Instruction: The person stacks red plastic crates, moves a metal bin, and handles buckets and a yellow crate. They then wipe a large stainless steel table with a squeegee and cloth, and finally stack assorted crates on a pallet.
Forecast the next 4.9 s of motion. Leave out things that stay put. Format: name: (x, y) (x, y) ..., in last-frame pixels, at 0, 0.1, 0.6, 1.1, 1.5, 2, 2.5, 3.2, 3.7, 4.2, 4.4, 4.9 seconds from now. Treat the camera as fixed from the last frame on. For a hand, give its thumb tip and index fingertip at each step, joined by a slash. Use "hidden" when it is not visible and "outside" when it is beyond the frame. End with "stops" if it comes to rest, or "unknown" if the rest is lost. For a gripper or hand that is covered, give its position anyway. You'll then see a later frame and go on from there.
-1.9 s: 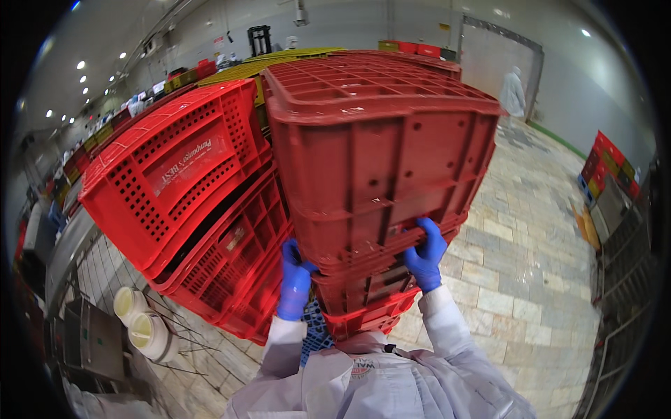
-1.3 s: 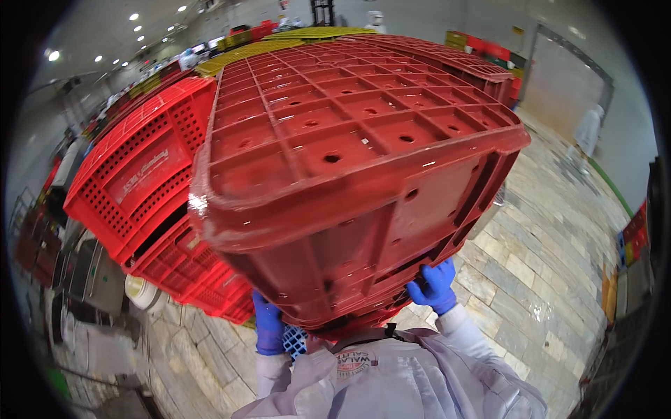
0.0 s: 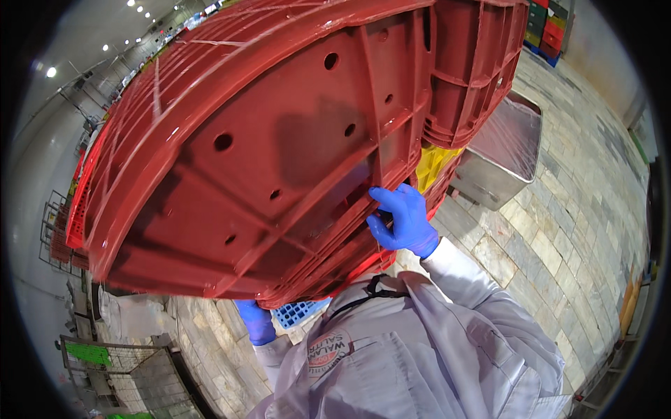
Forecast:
crate stack with dark red solid top crate: (278, 173) (276, 184) (248, 199) (257, 199) (290, 182) (229, 268) stops
left hand: (251, 285)/(238, 270) (252, 295)/(243, 283) (226, 275)/(222, 263) (235, 272)/(230, 258) (253, 259)/(236, 244) (262, 368)/(262, 374) outside/(256, 414) outside outside outside outside outside/(139, 413)
right hand: (373, 217)/(370, 191) (376, 223)/(375, 198) (424, 170)/(439, 138) (445, 80)/(457, 65) (488, 125)/(478, 90) (189, 353)/(159, 332) (126, 357)/(124, 358) outside outside outside outside outside

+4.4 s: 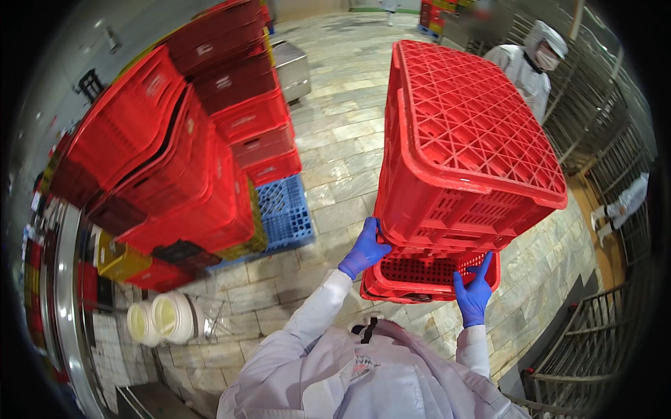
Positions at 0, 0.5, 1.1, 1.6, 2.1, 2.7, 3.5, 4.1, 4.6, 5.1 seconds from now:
crate stack with bright red lattice top crate: (456, 183) (396, 237) (377, 282) (352, 266) (287, 163) (245, 122) (253, 143) (250, 150) (232, 111) (232, 111)
left hand: (388, 245)/(383, 226) (362, 341)/(328, 301) (349, 393)/(326, 360) (325, 364)/(304, 342) (236, 240)/(225, 215) (177, 148)/(184, 142) (277, 349)/(286, 352) (257, 311)/(259, 312) (285, 325)/(291, 330) (287, 292)/(291, 297)
right hand: (459, 276)/(492, 252) (450, 325)/(482, 301) (439, 349)/(460, 329) (416, 340)/(448, 322) (356, 233)/(402, 202) (255, 129)/(279, 92) (250, 103)/(262, 102) (240, 105)/(252, 107) (290, 84)/(285, 74) (336, 136)/(335, 142)

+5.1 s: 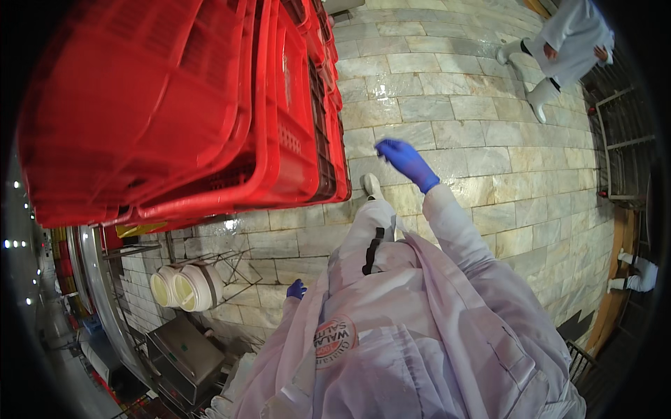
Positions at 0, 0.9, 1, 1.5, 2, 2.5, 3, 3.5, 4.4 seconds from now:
left hand: (299, 277)/(303, 278) (332, 244)/(336, 245) (341, 256)/(347, 254) (361, 287)/(365, 284) (387, 346)/(393, 342) (343, 347)/(345, 342) (314, 353)/(316, 348) (213, 370)/(213, 370) (223, 390)/(228, 390)
right hand: (380, 147)/(377, 150) (437, 141)/(439, 148) (432, 134)/(434, 140) (398, 153)/(402, 154) (331, 256)/(334, 253) (276, 254)/(279, 250) (227, 312)/(230, 307) (202, 329)/(206, 326) (185, 351)/(185, 350)

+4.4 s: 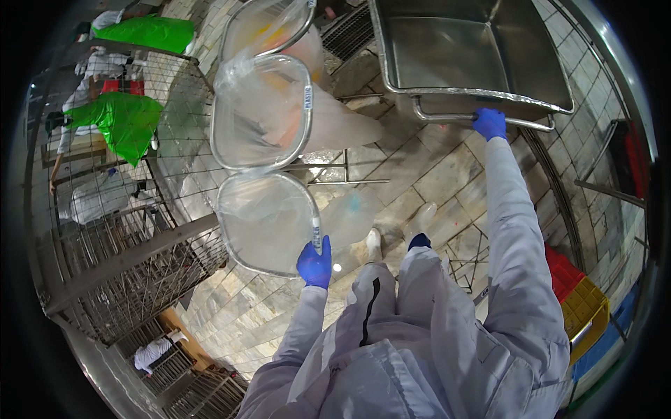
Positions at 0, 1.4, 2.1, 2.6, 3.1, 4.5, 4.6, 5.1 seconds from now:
stainless steel wheeled bin: (467, 52) (448, 143) (437, 183) (426, 199) (409, 217) (317, 283) (310, 289) (294, 298)
three-hoop stand with clear waste bags: (267, 120) (269, 76) (264, 64) (270, 64) (276, 83) stops
left hand: (327, 238)/(321, 248) (309, 171)/(302, 179) (304, 141)/(295, 146) (307, 169)/(299, 169) (330, 227)/(323, 210) (271, 304)/(275, 302) (267, 302)/(269, 301) (252, 301)/(252, 300)
right hand: (475, 118)/(477, 116) (408, 243)/(415, 238) (378, 269)/(386, 260) (360, 270)/(367, 268) (333, 264)/(338, 261) (269, 312)/(274, 305) (263, 322)/(268, 315) (275, 350)/(278, 344)

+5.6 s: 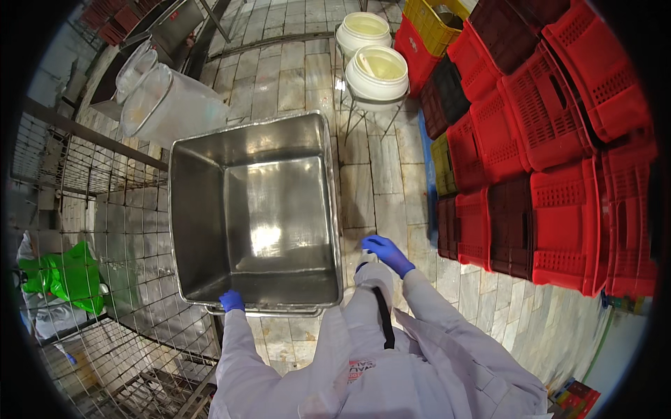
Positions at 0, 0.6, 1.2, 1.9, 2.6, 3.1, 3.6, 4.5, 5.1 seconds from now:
stainless steel wheeled bin: (257, 215) (240, 200) stops
white bucket with a paddle inside: (377, 76) (377, 76) (374, 81) (357, 76) (339, 80) (337, 83) (322, 90) (248, 93) (233, 112)
white bucket of yellow liquid: (364, 36) (364, 36) (364, 36) (364, 36) (369, 39) (375, 59) (349, 56) (255, 55) (236, 56)
metal wire bucket stand: (369, 117) (369, 117) (369, 117) (369, 117) (378, 91) (371, 89) (353, 84) (267, 68) (255, 66)
left hand: (236, 295)/(234, 294) (361, 118)/(361, 126) (371, 93)/(369, 101) (347, 88)/(337, 92) (316, 86)/(310, 87) (311, 91)/(307, 92) (296, 103)/(293, 105) (227, 113)/(227, 115) (206, 134)/(206, 141)
right hand: (368, 245)/(363, 243) (446, 162)/(445, 166) (400, 90)/(399, 94) (386, 88)/(385, 92) (357, 100)/(354, 108) (397, 47)/(398, 45) (370, 45)/(368, 45) (267, 39)/(264, 40) (251, 48)/(245, 50)

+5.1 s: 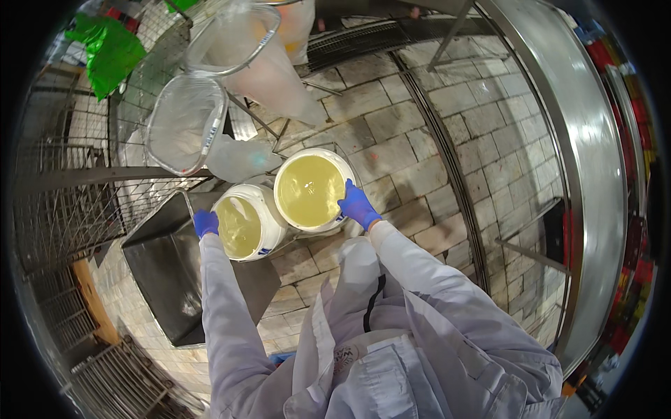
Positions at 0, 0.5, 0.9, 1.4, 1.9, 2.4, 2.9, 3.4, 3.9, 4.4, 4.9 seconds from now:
three-hoop stand with clear waste bags: (239, 63) (239, 63) (242, 62) (237, 84) (249, 111) (257, 111) stops
metal wire bucket stand: (299, 236) (289, 226) stops
yellow crate with metal pot, stacked on red crates: (471, 362) (471, 362) (471, 362) (471, 362) (471, 362) (471, 362) (471, 362) (471, 362) (471, 362) (456, 366) (454, 348)
left hand: (211, 210)/(206, 214) (201, 132)/(215, 131) (201, 142)/(204, 138) (214, 182)/(208, 189) (170, 206)/(175, 209) (238, 92)/(207, 93) (454, 100)/(449, 99) (481, 144)/(472, 139) (523, 235)/(521, 233) (501, 354)/(511, 355) (502, 351)/(500, 365)
right hand: (340, 200)/(346, 182) (348, 136)/(348, 136) (339, 22)/(343, 23) outside (395, 75)/(399, 72) (432, 110)/(419, 107) (521, 219)/(516, 221) (435, 279)/(424, 278) (419, 337)/(409, 349) (437, 368)/(428, 377) (471, 336)/(462, 341)

